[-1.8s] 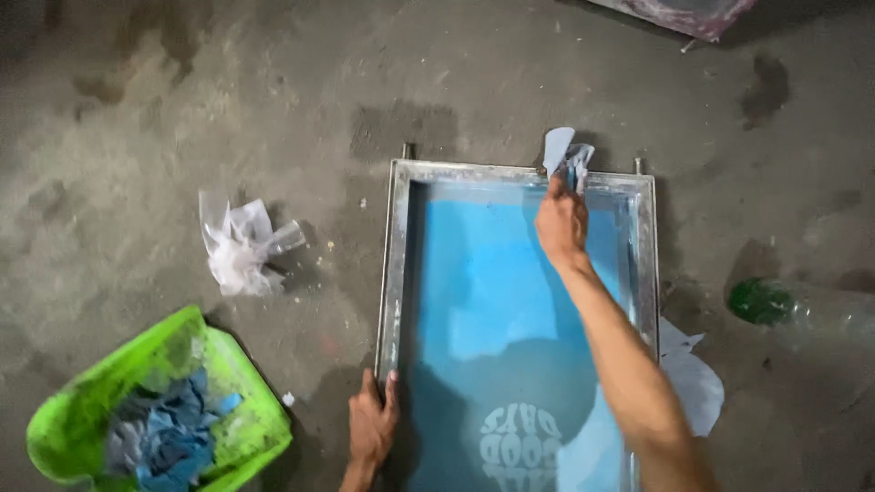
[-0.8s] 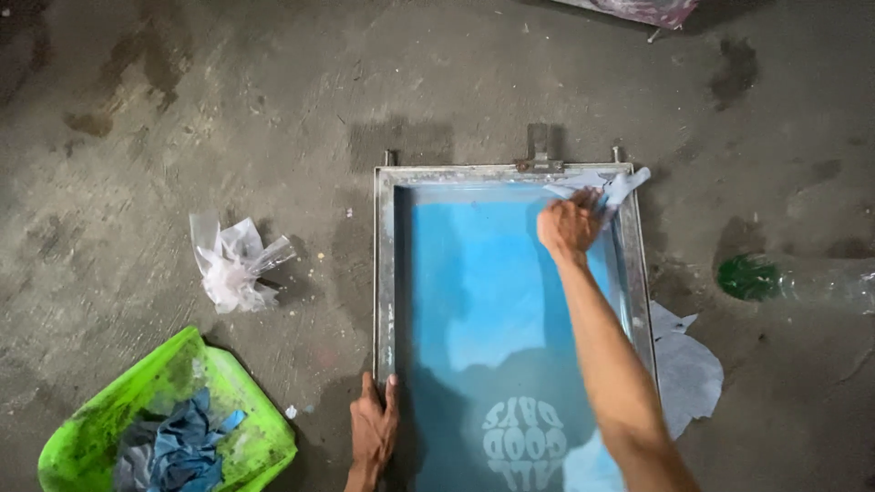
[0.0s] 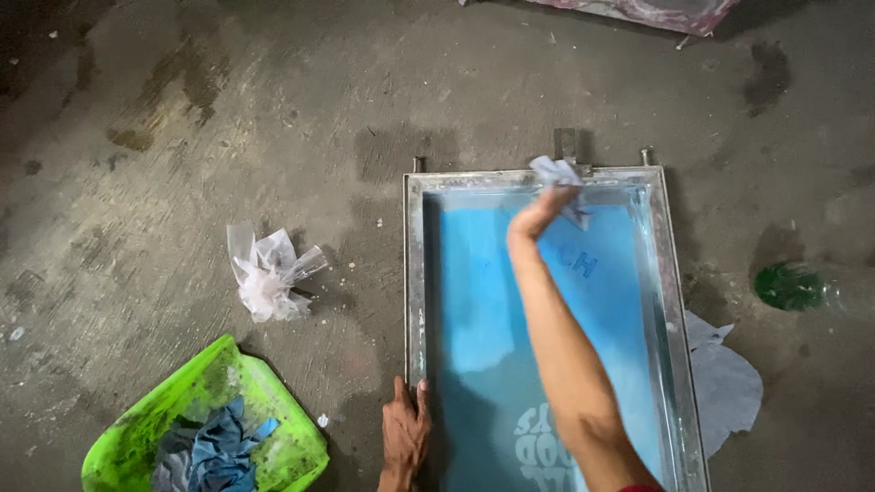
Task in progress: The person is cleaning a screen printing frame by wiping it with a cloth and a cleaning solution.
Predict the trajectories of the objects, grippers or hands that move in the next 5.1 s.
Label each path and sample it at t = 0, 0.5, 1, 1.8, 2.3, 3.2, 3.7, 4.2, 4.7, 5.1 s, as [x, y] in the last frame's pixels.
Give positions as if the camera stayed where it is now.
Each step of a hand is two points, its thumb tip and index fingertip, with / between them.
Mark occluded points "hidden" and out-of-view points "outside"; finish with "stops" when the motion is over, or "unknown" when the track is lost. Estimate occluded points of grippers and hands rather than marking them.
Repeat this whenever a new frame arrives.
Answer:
metal screen printing frame with blue mesh: [550, 366] [554, 361] [554, 374] [552, 359] [538, 364] [544, 376] [550, 380] [545, 387] stops
small pale gray wiping rag: [561, 183] [497, 186] [443, 232] outside outside [623, 221] [542, 247] [482, 282] [544, 357] [553, 370]
left hand: [423, 383]/[415, 393] [427, 382]/[415, 384] [416, 401]/[410, 388] [412, 402]/[412, 380] [416, 382]/[412, 393] [417, 390]/[417, 403] [416, 396]/[419, 408] [412, 402]/[400, 394] [413, 404]/[411, 412] [412, 408]/[417, 416]
right hand: [571, 180]/[588, 186] [460, 189]/[502, 189] [411, 289]/[429, 251] outside outside [574, 247]/[616, 217] [533, 283]/[534, 260] [484, 332]/[478, 313] [577, 354]/[571, 328] [524, 399]/[539, 358]

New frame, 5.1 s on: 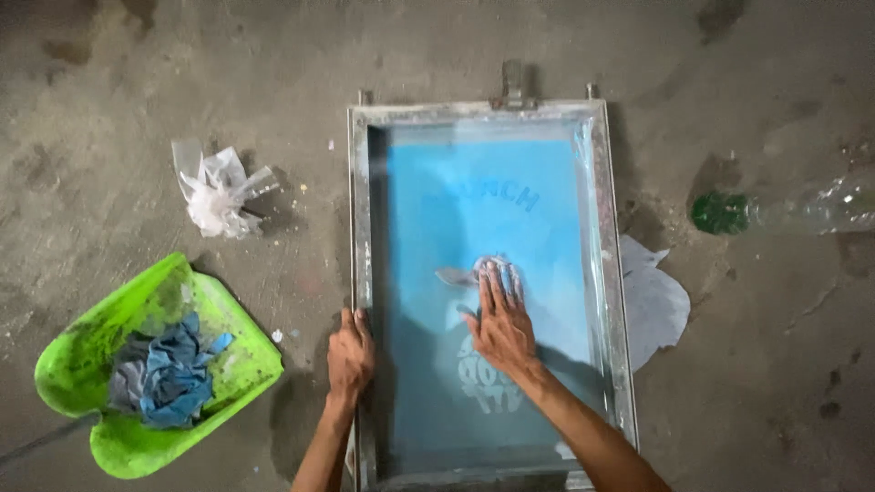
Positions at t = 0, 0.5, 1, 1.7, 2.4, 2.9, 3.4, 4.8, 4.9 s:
metal screen printing frame with blue mesh: [489, 298] [489, 307] [496, 297] [491, 303] [496, 290] [488, 295] [484, 294] [484, 274] [483, 270]
small pale gray wiping rag: [489, 275] [477, 275] [515, 178] [405, 199] [432, 278] [547, 159] hidden [314, 321] [192, 317]
left hand: [357, 311]/[365, 323] [359, 313]/[350, 309] [360, 309]/[354, 312] [360, 322]/[357, 313] [365, 318]/[363, 311] [355, 316]/[357, 323] [357, 311]/[363, 322] [351, 301]/[350, 307] [350, 302]/[356, 310]
right hand: [462, 301]/[478, 263] [455, 302]/[470, 253] [466, 221]/[501, 175] [392, 251]/[392, 206] [433, 294]/[430, 279] [547, 166]/[544, 168] [557, 240]/[548, 240] [342, 339]/[319, 322] [274, 318]/[236, 285]

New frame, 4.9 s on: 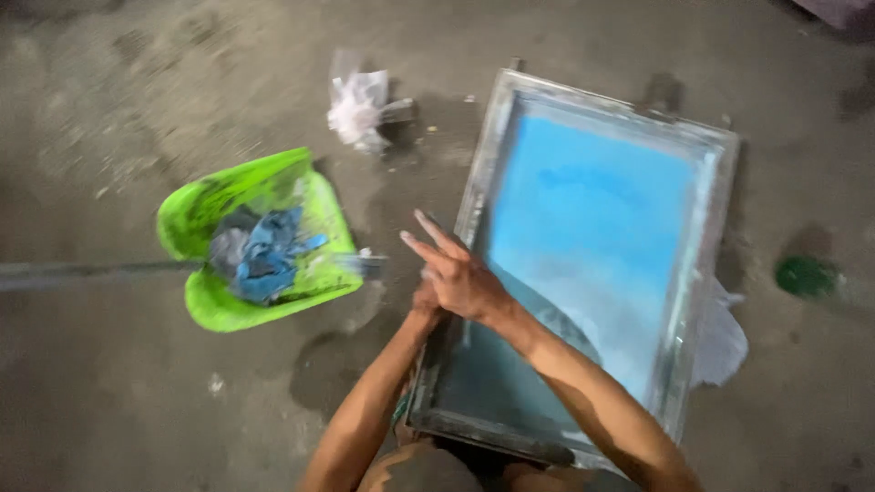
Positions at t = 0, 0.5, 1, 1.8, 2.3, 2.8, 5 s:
metal screen printing frame with blue mesh: [580, 279] [494, 273] [555, 264] [562, 269] stops
gray wiping cloth: hidden hidden hidden hidden [733, 359] outside hidden
bunch of pale gray fabric scraps: [719, 336] [658, 339] [676, 345] [674, 338] [678, 346] [684, 345] [715, 353]
clear plastic bottle with red cap: [831, 282] [831, 282] [831, 282] [831, 282] [831, 282] [831, 282] [779, 325]
left hand: [468, 283]/[463, 293] [404, 302]/[397, 277] [483, 270]/[484, 260] [710, 349]/[692, 345] [701, 329]/[699, 324] [694, 327]/[695, 328] unknown
right hand: [428, 279]/[408, 242] [713, 341]/[718, 343] [708, 335]/[708, 327] [709, 345]/[707, 341] [732, 362]/[726, 357] outside [698, 331]/[689, 299]

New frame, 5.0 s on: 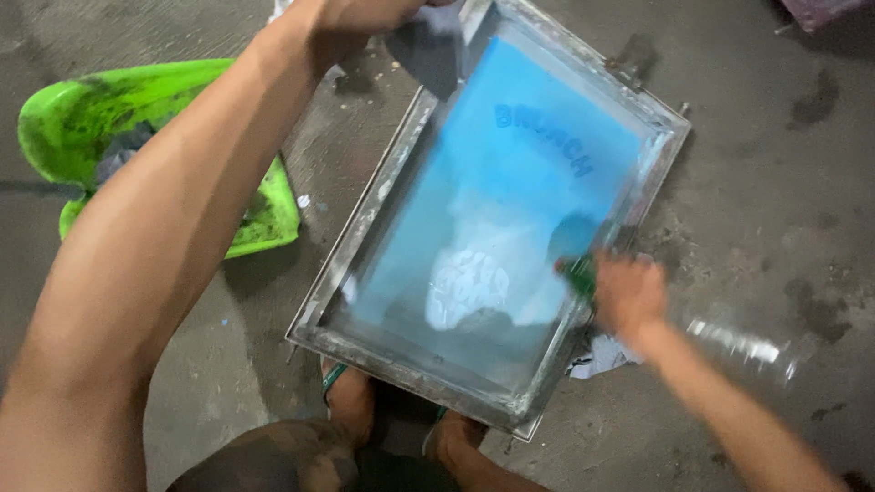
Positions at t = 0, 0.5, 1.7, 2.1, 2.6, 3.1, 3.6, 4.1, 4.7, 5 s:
metal screen printing frame with blue mesh: [498, 221] [498, 221] [498, 228] [496, 234] [510, 235] [507, 246] [512, 250] stops
gray wiping cloth: hidden [485, 92] [561, 213] [569, 213] [597, 196] [599, 164] [526, 136] [482, 152] [494, 77] [574, 120]
clear plastic bottle with red cap: [677, 321] [672, 266] [762, 288] stops
right hand: [607, 308]/[609, 276] [636, 256]/[704, 224] [520, 228]/[552, 196] [517, 200]/[572, 199] [561, 168]/[607, 178] [554, 167]/[601, 143] [487, 148]/[530, 113] [447, 194]/[469, 132] [448, 128]/[476, 82] [529, 132]/[574, 99]

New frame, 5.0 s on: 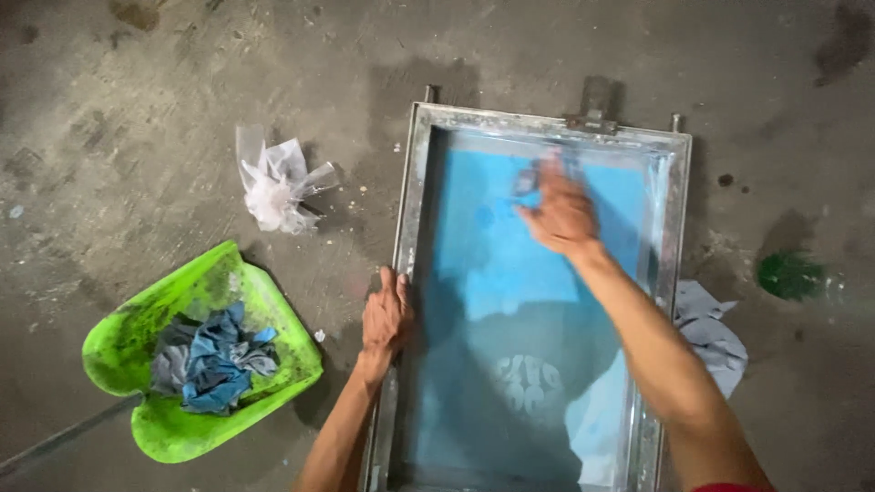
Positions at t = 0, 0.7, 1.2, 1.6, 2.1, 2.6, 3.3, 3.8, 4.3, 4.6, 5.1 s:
gray wiping cloth: [547, 175] [611, 301] [589, 242] [476, 283] [456, 361] [494, 364] [572, 363] [610, 338] [578, 435] [603, 396] [622, 355]
right hand: [505, 201]/[541, 154] [551, 322]/[599, 293] [534, 275]/[565, 262] [461, 326]/[474, 275] [458, 395]/[450, 361] [490, 426]/[490, 398] [561, 421]/[553, 383] [585, 386]/[612, 339] [597, 476]/[586, 455] [610, 397]/[609, 377] [564, 369]/[608, 340]

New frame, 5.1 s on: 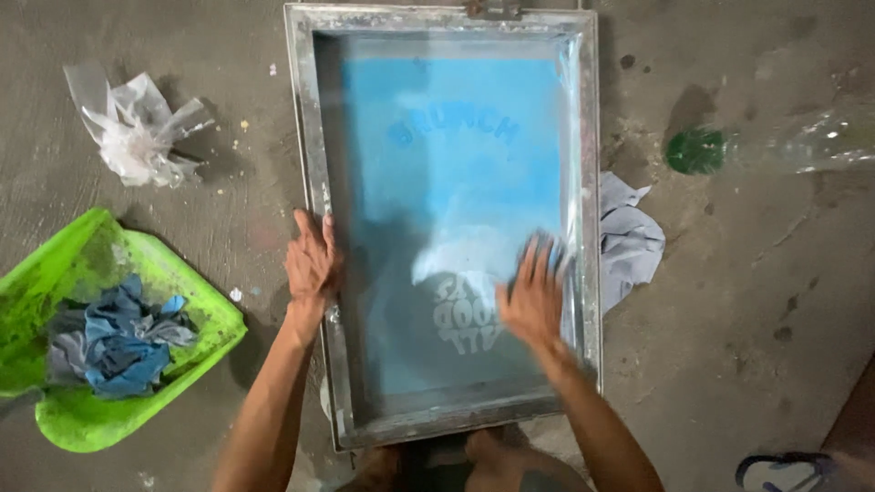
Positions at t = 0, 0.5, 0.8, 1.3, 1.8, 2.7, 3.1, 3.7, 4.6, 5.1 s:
gray wiping cloth: [543, 256] [418, 252] [451, 217] [412, 303] [378, 379] [451, 319] [511, 343] [554, 114] [563, 92] [549, 136]
left hand: [321, 215]/[309, 218] [323, 216]/[315, 228] [318, 216]/[314, 231] [316, 219]/[313, 226] [313, 212]/[312, 221] [322, 228]/[304, 207] [317, 232]/[312, 217] [314, 219]/[313, 234] [316, 219]/[313, 232] [320, 227]/[316, 238]
right hand: [491, 281]/[528, 243] [405, 296]/[424, 239] [435, 239]/[440, 222] [382, 321]/[386, 321] [383, 365]/[378, 364] [439, 352]/[432, 351] [502, 375]/[497, 365] [548, 128]/[544, 125] [542, 104]/[540, 107] [534, 138]/[526, 143]

